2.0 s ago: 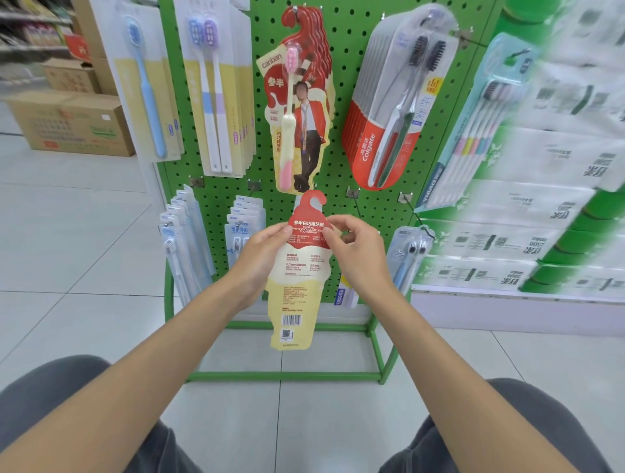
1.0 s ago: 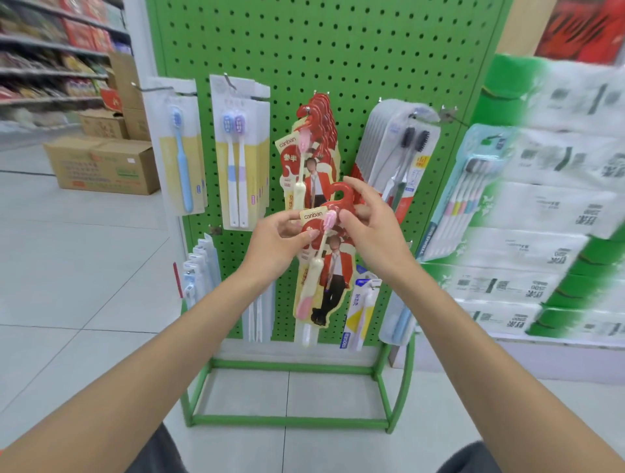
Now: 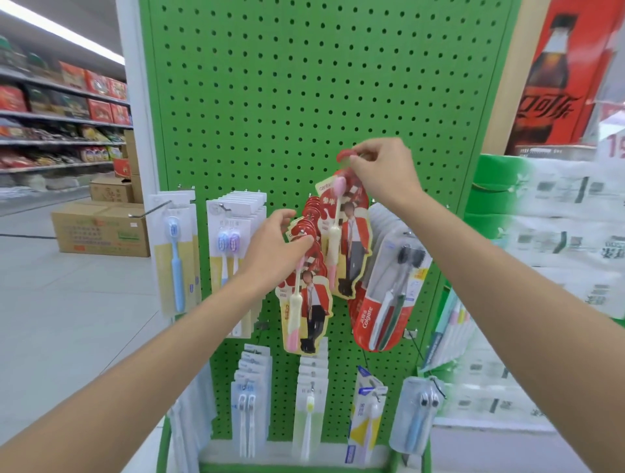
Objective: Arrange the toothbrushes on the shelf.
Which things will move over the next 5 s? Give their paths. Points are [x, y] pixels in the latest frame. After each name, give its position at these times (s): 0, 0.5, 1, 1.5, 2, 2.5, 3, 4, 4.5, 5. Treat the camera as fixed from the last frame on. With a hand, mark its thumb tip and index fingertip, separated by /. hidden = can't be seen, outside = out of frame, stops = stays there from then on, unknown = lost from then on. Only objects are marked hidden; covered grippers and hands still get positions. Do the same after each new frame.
red and yellow pink-toothbrush pack: [345, 232] [343, 260] [325, 258] hidden hidden hidden hidden hidden hidden hidden
red and yellow pink-toothbrush pack: hidden hidden hidden [325, 242] [340, 247] [356, 290] [357, 373] [306, 423] [295, 421] [291, 407]
left hand: [311, 233]/[298, 207] [310, 241]/[302, 220] [312, 241]/[302, 221] [321, 238]/[308, 220] [319, 234]/[304, 214] [315, 245]/[295, 209] [344, 307]/[338, 286] [287, 383]/[288, 367] [271, 374]/[271, 352] [289, 385]/[285, 348]
right hand: [352, 158]/[340, 160] [339, 200]/[336, 205] [313, 220]/[310, 220] [308, 210]/[312, 215] [346, 178]/[341, 182] [364, 203]/[355, 204] [363, 283]/[352, 276] [314, 420]/[313, 426] outside outside/[304, 407]

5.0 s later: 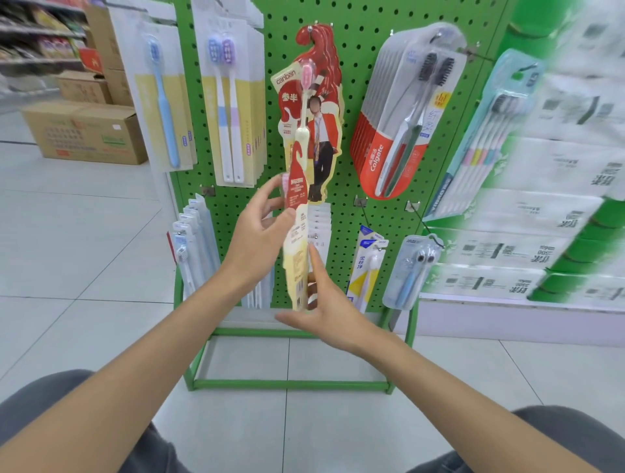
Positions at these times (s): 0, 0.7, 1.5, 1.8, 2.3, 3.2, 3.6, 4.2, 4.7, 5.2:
red and yellow pink-toothbrush pack: [297, 232] [301, 269] [334, 276] [322, 279] [375, 152] [357, 75] [342, 87] hidden hidden hidden
red and yellow pink-toothbrush pack: hidden hidden hidden hidden hidden hidden hidden hidden [350, 84] [359, 61]
left hand: [295, 207]/[290, 173] [294, 225]/[307, 217] [329, 256]/[334, 232] [327, 249]/[318, 223] [347, 122]/[335, 97] [334, 70]/[306, 19] [336, 66]/[317, 30] [337, 66]/[316, 32] [339, 58]/[314, 30] [346, 42]/[314, 2]
right hand: [276, 314]/[308, 241] [313, 258]/[330, 225] [344, 220]/[333, 213] [337, 216]/[333, 224] [398, 39]/[379, 46] outside [333, 26]/[331, 34] [323, 30]/[324, 35] [345, 1]/[350, 14] outside

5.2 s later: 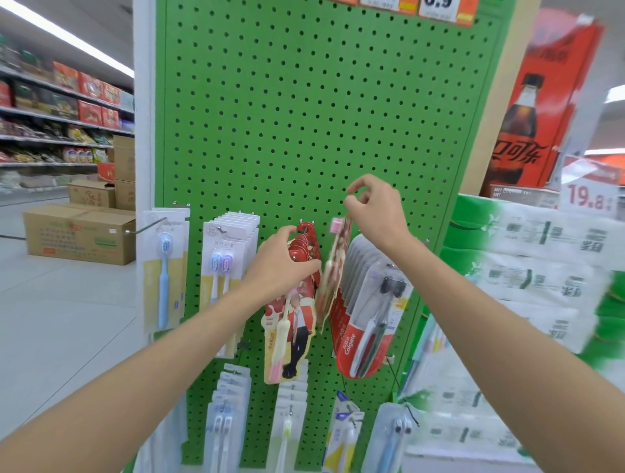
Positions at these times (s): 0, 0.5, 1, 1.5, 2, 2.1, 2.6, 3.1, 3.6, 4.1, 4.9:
red and yellow pink-toothbrush pack: [333, 268] [345, 311] [314, 416] outside [250, 469] [249, 472] [260, 446] [255, 465] outside outside outside
left hand: [322, 261]/[299, 224] [345, 246]/[331, 224] [303, 354]/[306, 344] [272, 412]/[276, 403] [227, 407]/[228, 400] [228, 408]/[230, 404] [265, 425]/[257, 400] [248, 427]/[262, 430] [264, 448]/[272, 445] [264, 448]/[272, 433] [288, 457]/[281, 431]
right hand: [352, 199]/[347, 193] [369, 215]/[360, 215] [332, 322]/[323, 316] [300, 391]/[290, 410] outside outside outside/[271, 446] outside [286, 454]/[282, 464] [299, 437]/[296, 437] [303, 437]/[290, 427]

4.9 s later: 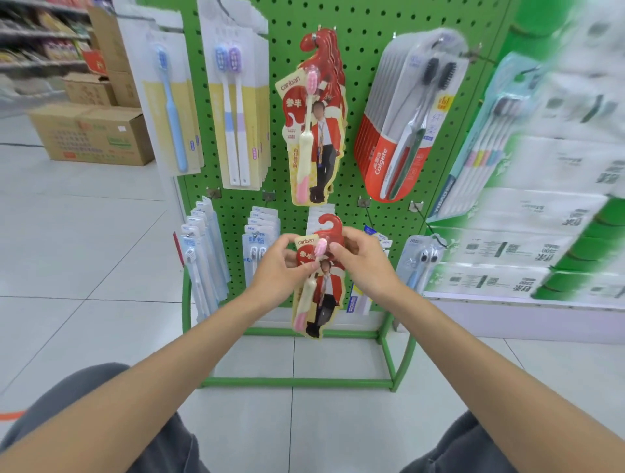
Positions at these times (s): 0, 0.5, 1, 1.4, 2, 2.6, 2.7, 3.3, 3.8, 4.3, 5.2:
red and yellow pink-toothbrush pack: [318, 280] [365, 152] outside [358, 47] [356, 98] [337, 93] hidden hidden hidden hidden hidden
red and yellow pink-toothbrush pack: hidden hidden hidden hidden hidden hidden hidden hidden [352, 86] [370, 74] [332, 222]
left hand: [321, 263]/[313, 244] [318, 146]/[329, 109] [330, 14]/outside [348, 56]/[314, 28] [348, 62]/[318, 44] [344, 60]/[315, 48] [344, 59]/[316, 49] [344, 59]/[316, 50] [341, 60]/[315, 48] [346, 61]/[307, 39] [337, 167]/[335, 166]
right hand: [335, 246]/[321, 240] [379, 43]/[367, 28] outside outside [349, 29]/[349, 38] [332, 39]/[327, 41] [347, 28]/[337, 30] [328, 42]/[332, 37] [353, 5]/[357, 9] outside [361, 135]/[350, 135]

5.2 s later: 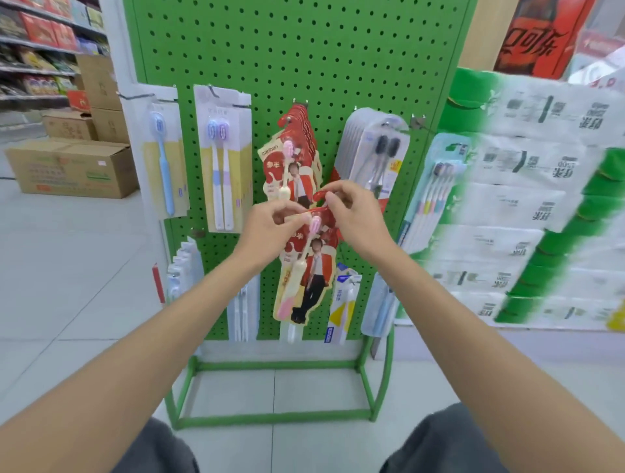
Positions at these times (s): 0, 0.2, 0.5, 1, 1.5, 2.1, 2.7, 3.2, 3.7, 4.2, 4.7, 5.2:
red and yellow pink-toothbrush pack: [307, 263] [298, 287] [294, 311] [275, 305] [288, 309] [278, 308] [283, 325] [310, 323] [305, 300] [344, 178] [343, 77] [338, 71]
left hand: [309, 217]/[308, 216] [301, 251]/[301, 249] [290, 268]/[293, 267] [253, 257]/[255, 255] [295, 269]/[283, 258] [266, 279]/[286, 270] [279, 297]/[292, 279] [297, 300]/[292, 275] [291, 278]/[290, 280] [285, 163]/[291, 143] [297, 134]/[287, 108] [302, 138]/[290, 110]
right hand: [329, 192]/[320, 191] [312, 233]/[310, 233] [310, 256]/[305, 268] [282, 357]/[280, 346] [285, 359]/[278, 314] [275, 366]/[273, 346] [322, 284]/[317, 292] [313, 289]/[301, 298] [323, 249]/[314, 252] [358, 99]/[342, 95] outside/[358, 1] outside

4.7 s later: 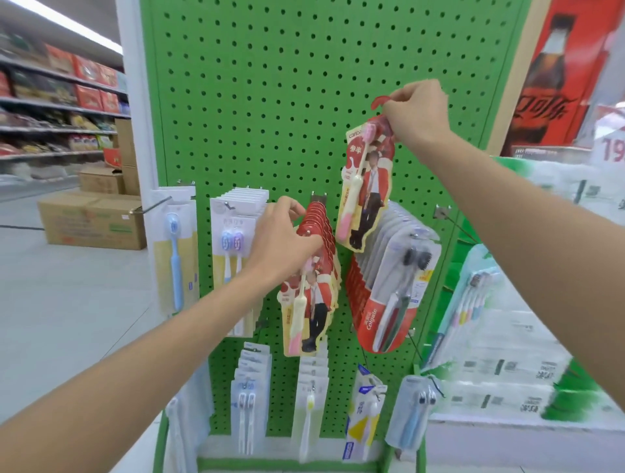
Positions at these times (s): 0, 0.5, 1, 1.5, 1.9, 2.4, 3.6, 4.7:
red and yellow pink-toothbrush pack: [365, 180] [359, 172] [345, 229] [350, 243] [333, 245] hidden hidden hidden
Colgate twin toothbrush pack: [397, 290] [397, 290] [397, 290] [397, 290] [397, 290] [397, 290] [393, 287] [347, 443]
left hand: [316, 242]/[306, 216] [321, 243]/[309, 212] [325, 244]/[312, 212] [324, 245]/[311, 213] [322, 246]/[311, 211] [331, 235]/[311, 196] [379, 236]/[376, 236] [341, 383]/[345, 382]
right hand: [387, 105]/[380, 114] [381, 109]/[372, 106] [349, 177]/[344, 175] [354, 190]/[351, 193] [327, 205]/[328, 205] [357, 186]/[344, 175] [443, 236]/[427, 231] [366, 376]/[358, 388]

